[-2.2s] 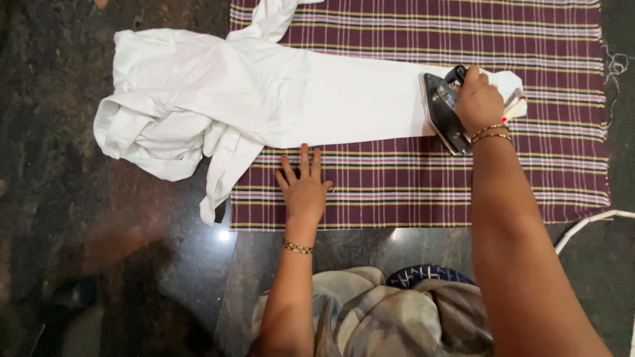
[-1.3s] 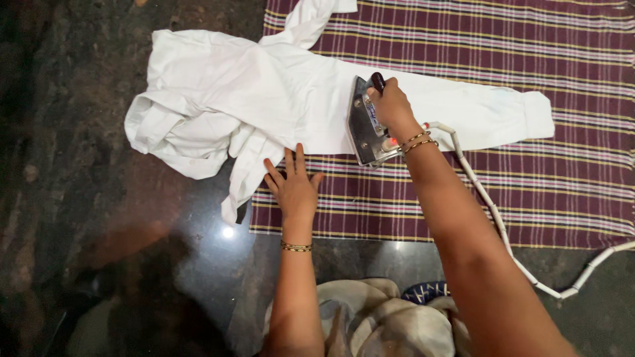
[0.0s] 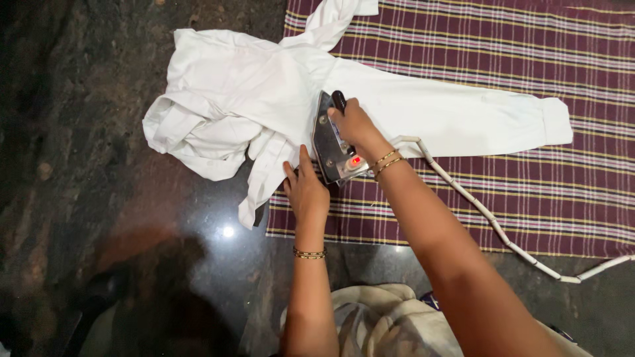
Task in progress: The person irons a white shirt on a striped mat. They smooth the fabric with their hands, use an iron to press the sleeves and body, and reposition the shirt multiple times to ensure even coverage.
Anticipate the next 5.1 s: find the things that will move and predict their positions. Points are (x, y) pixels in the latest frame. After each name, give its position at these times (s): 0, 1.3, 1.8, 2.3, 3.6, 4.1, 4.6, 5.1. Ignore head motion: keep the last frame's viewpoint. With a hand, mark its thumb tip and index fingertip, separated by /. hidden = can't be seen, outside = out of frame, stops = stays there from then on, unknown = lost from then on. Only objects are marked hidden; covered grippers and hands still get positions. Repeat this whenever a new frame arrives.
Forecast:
metal iron with black handle: (335, 140) (348, 136) (345, 99) (347, 91) (342, 134) (372, 142) (390, 86) (482, 125)
left hand: (314, 183)/(300, 148) (317, 186)/(317, 149) (317, 184)/(312, 149) (315, 180)/(305, 147) (320, 189)/(309, 148) (336, 187)/(337, 155) (349, 183)/(336, 157) (394, 200)/(381, 168)
right hand: (330, 108)/(343, 113) (345, 102)/(356, 108) (348, 60)/(357, 63) (348, 55)/(357, 58) (336, 109)/(353, 104) (369, 114)/(383, 117) (385, 63)/(397, 48) (488, 94)/(504, 90)

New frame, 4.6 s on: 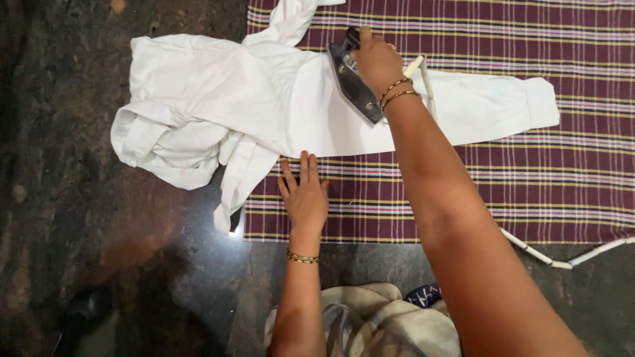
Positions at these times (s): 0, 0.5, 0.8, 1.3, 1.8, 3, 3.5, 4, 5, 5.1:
metal iron with black handle: (357, 79) (455, 111) (480, 135) (511, 157) (539, 178) (570, 118) (575, 171) (604, 202) stops
white long-sleeved shirt: (250, 102) (250, 102) (250, 102) (250, 102) (250, 102) (250, 102) (250, 102) (250, 102) (258, 125) (266, 128)
left hand: (327, 181)/(311, 155) (373, 194)/(358, 163) (394, 203)/(383, 171) (407, 210)/(398, 177) (408, 207)/(399, 173) (388, 185)/(378, 160) (398, 196)/(386, 167) (384, 179)/(365, 158) (364, 179)/(350, 159) (385, 187)/(372, 166)
right hand: (355, 54)/(366, 38) (463, 78)/(479, 72) (482, 106)/(499, 99) (520, 129)/(535, 131) (552, 150)/(569, 157) (578, 94)/(602, 87) (594, 145)/(613, 146) (446, 132)/(465, 107) (346, 175)/(364, 141) (357, 168)/(370, 136)

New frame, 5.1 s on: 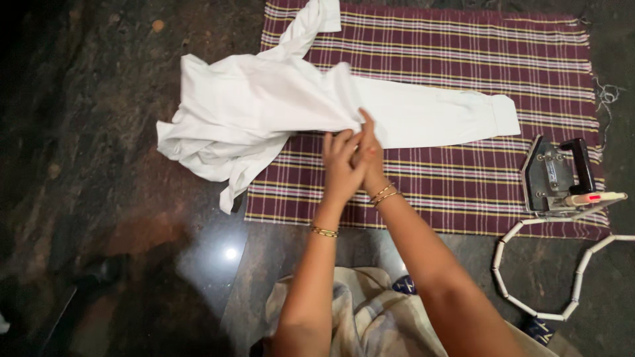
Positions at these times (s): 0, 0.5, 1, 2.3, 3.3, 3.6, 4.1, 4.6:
white long-sleeved shirt: (273, 107) (320, 103) (383, 94) (397, 126) (407, 111) (418, 111) (468, 60) (423, 106)
left hand: (371, 152)/(360, 134) (312, 147)/(290, 134) (331, 103)/(327, 88) (374, 195)/(374, 177) (428, 173)/(423, 148) (392, 127)/(375, 122) (273, 45)/(268, 47) (333, 90)/(330, 79)
right hand: (349, 139)/(359, 111) (480, 84)/(475, 73) (606, 45)/(607, 25) (474, 177)/(479, 172) (458, 151)/(453, 137) (549, 90)/(547, 74) outside (524, 64)/(532, 49)

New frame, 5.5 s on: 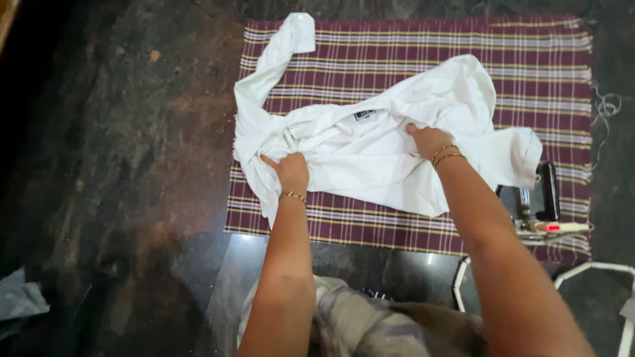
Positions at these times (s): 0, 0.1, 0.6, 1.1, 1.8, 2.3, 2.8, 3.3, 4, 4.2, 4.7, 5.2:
white long-sleeved shirt: (367, 147) (364, 153) (359, 163) (360, 158) (229, 153) (244, 134) (261, 139) (333, 132) (352, 137) (356, 136) (363, 129) (353, 127)
left hand: (297, 162)/(300, 168) (292, 171)/(296, 179) (282, 175)/(281, 158) (280, 171)/(283, 174) (183, 233)/(170, 235) (260, 210)/(254, 205) (298, 185)/(293, 179) (449, 229)/(444, 225) (457, 234)/(449, 234) (459, 225)/(451, 232) (457, 227)/(456, 221) (463, 221)/(452, 222)
right hand: (419, 150)/(413, 129) (420, 138)/(415, 132) (417, 141)/(410, 128) (424, 137)/(422, 127) (268, 46)/(232, 31) outside (414, 23)/(407, 9) (476, 21)/outside (489, 131)/(490, 122) (500, 140)/(502, 131) (517, 194)/(542, 192) (555, 187)/(561, 189)

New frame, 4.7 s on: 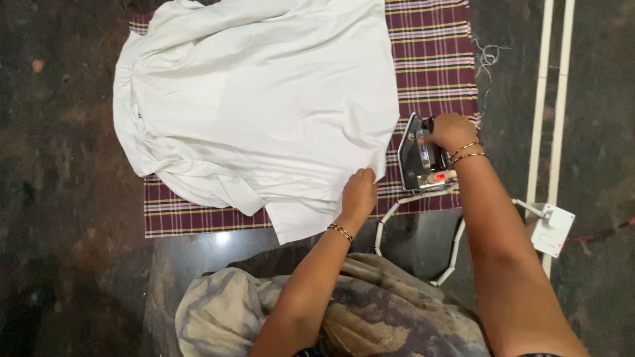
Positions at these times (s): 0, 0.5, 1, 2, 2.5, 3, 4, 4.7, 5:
metal iron with black handle: (425, 154) (438, 152) (454, 149) stops
white long-sleeved shirt: (263, 109) (253, 109) (249, 117) (251, 128) (244, 129) (243, 129) (244, 127) stops
left hand: (375, 186)/(373, 180) (380, 178)/(371, 181) (374, 180)/(374, 168) (171, 194)/(169, 194) (148, 222)/(147, 221) (153, 225)/(139, 230) (181, 212)/(169, 211) (147, 248)/(117, 254) (176, 222)/(176, 222)
right hand: (420, 141)/(441, 134) (450, 127)/(456, 128) (379, 156)/(378, 143) (298, 200)/(293, 189) (308, 190)/(305, 187) (308, 193)/(306, 191) (308, 192)/(305, 194) (314, 194)/(310, 194) (315, 194)/(311, 195)

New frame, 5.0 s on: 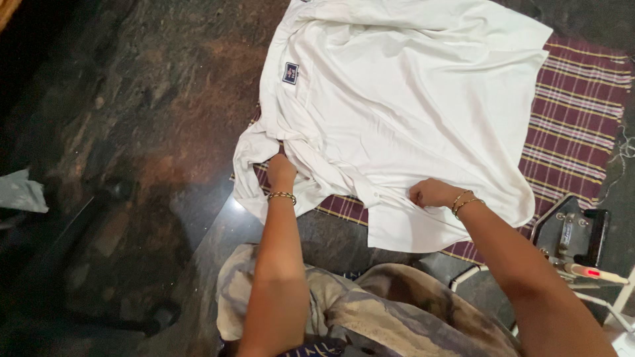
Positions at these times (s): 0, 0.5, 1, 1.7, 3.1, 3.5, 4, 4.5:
white long-sleeved shirt: (399, 114) (400, 116) (403, 116) (405, 114) (416, 124) (411, 122) (412, 128) (415, 136)
left hand: (287, 163)/(285, 163) (307, 146)/(309, 141) (283, 156)/(281, 159) (288, 161)/(291, 154) (478, 239)/(481, 233) (488, 270)/(491, 260) (486, 283)/(496, 271) (484, 240)/(478, 235)
right hand: (422, 206)/(417, 205) (422, 205)/(419, 204) (425, 204)/(421, 204) (429, 208)/(421, 194) (533, 203)/(543, 196) (548, 201)/(547, 193) (554, 197)/(548, 189) (554, 168)/(563, 160)

